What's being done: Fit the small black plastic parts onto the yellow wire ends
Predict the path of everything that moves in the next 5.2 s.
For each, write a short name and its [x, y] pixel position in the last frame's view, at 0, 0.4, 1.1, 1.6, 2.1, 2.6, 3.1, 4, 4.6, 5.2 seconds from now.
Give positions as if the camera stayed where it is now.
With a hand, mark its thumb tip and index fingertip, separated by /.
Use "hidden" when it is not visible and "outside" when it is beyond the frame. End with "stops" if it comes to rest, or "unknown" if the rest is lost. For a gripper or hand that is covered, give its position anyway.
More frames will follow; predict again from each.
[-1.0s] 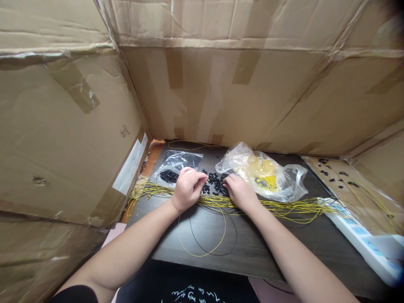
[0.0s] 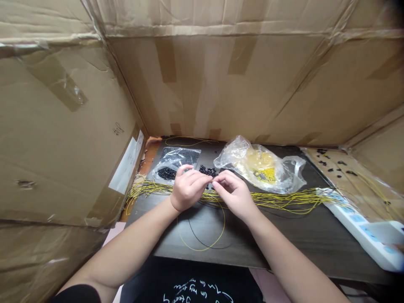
small black plastic part: [213, 179] [214, 180] [213, 179] [211, 181] [211, 182] [212, 181] [214, 183] [217, 189] [217, 189] [218, 192]
left hand: [207, 180]/[212, 180] [210, 183]/[213, 182] [209, 179]/[210, 180] [211, 177]/[212, 179] [211, 177]/[212, 179] [211, 178]/[212, 179] [210, 182]/[212, 181] [213, 188]/[216, 186] [213, 187]/[215, 186] [211, 192]/[217, 191]
right hand: [213, 183]/[213, 185] [216, 183]/[215, 187] [218, 183]/[214, 185] [214, 188]/[207, 187] [212, 186]/[210, 184] [214, 184]/[208, 182] [213, 187]/[215, 186] [214, 192]/[216, 191] [213, 192]/[216, 191] [215, 194]/[217, 194]

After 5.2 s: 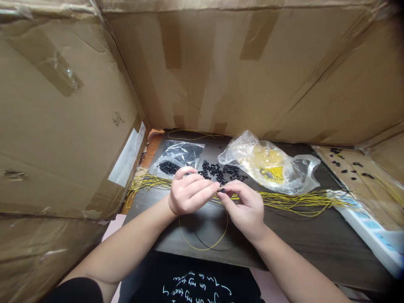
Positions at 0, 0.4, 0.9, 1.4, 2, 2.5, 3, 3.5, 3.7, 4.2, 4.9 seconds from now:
small black plastic part: [222, 190] [224, 193] [225, 195] [226, 191] [225, 190] [224, 189] [225, 186] [223, 184] stops
left hand: [215, 190]/[222, 190] [216, 195]/[222, 196] [217, 197]/[220, 194] [218, 195]/[223, 192] [218, 193]/[225, 188] [216, 190]/[222, 187] [217, 189]/[227, 181] [217, 185]/[223, 179] [216, 184]/[220, 183] [216, 184]/[221, 183] [215, 185]/[216, 184]
right hand: [219, 192]/[221, 193] [221, 195]/[222, 195] [221, 197]/[223, 195] [222, 194]/[222, 191] [222, 192]/[219, 192] [222, 192]/[220, 190] [224, 188]/[220, 187] [224, 187]/[220, 189] [223, 186]/[221, 189] [222, 183]/[222, 189] [219, 186]/[219, 190]

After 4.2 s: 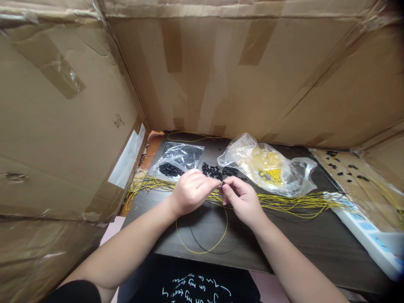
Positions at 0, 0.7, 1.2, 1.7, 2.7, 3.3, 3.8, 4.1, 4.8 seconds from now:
small black plastic part: [223, 183] [221, 185] [222, 188] [222, 189] [224, 192] [225, 190] stops
left hand: [216, 186]/[220, 185] [215, 187]/[216, 186] [216, 189]/[217, 189] [216, 188]/[217, 188] [214, 194]/[220, 194] [217, 191]/[222, 191] [217, 191]/[221, 192] [219, 191]/[221, 191] [221, 190]/[223, 184]
right hand: [222, 185]/[222, 191] [219, 188]/[219, 192] [220, 191]/[219, 195] [220, 191]/[219, 194] [221, 195]/[219, 196] [224, 193]/[221, 193] [223, 194]/[220, 195] [222, 194]/[220, 195] [224, 190]/[220, 190]

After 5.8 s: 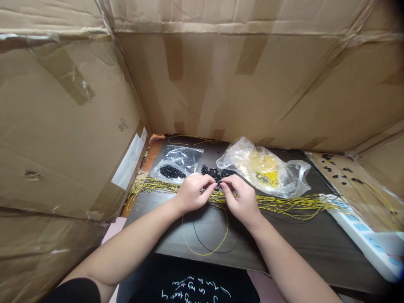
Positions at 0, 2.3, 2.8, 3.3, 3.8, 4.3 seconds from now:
yellow and black wire pair: [204, 255] [205, 255] [206, 256] [228, 220] [207, 255] [207, 251]
small black plastic part: [218, 184] [216, 184] [216, 184] [218, 184] [221, 181] [207, 171]

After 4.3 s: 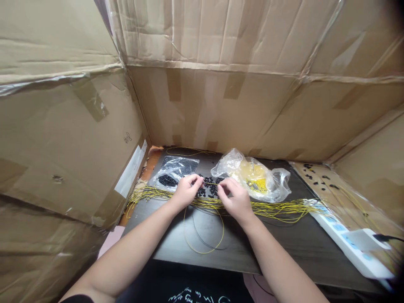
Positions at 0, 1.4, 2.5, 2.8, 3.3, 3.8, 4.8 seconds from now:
yellow and black wire pair: [203, 253] [242, 193] [262, 190] [257, 191] [236, 199] [239, 191] [249, 201]
small black plastic part: [203, 178] [195, 175] [203, 178] [193, 172] [178, 167] [173, 164] [193, 175]
left hand: [204, 178]/[202, 187] [195, 174]/[194, 183] [205, 182]/[212, 179] [196, 173]/[199, 176] [180, 163]/[182, 168] [173, 158]/[175, 164] unknown

